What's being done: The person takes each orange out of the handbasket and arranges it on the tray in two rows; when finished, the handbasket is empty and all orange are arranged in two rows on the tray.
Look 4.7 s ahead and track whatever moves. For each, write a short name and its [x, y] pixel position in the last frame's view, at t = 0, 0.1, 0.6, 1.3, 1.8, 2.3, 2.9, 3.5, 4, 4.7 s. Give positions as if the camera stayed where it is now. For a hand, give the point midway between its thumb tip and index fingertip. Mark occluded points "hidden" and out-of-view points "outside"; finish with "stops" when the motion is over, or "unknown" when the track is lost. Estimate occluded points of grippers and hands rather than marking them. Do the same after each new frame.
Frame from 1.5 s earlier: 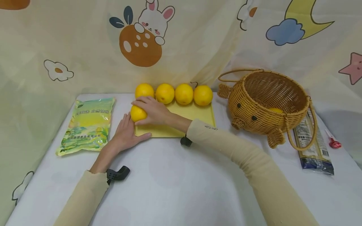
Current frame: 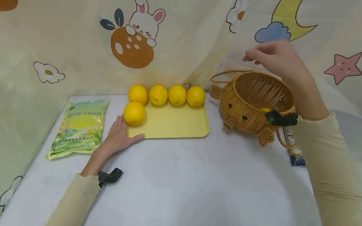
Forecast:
orange: hidden hidden hidden hidden hidden hidden [261, 79] [248, 84] [204, 102] [169, 102]
right hand: [245, 62] [246, 69] [238, 93] [234, 101] [233, 101] [234, 101] [262, 71] [254, 72] [207, 91] [170, 93]

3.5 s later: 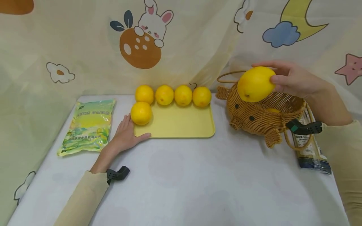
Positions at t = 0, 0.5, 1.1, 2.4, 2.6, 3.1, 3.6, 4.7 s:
orange: [256, 84] [211, 102] [176, 102] [163, 113] stops
right hand: [262, 72] [214, 91] [177, 93] [185, 104] [204, 111] [228, 111] [247, 88] [260, 87]

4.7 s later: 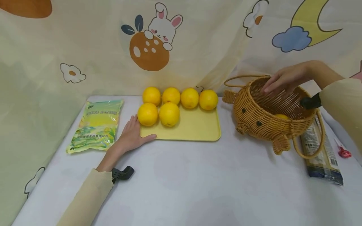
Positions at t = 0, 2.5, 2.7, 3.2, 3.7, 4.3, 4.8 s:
orange: [281, 117] [278, 115] [275, 113] [277, 96] [282, 70] [226, 89] [197, 115]
right hand: [268, 92] [267, 113] [266, 107] unknown

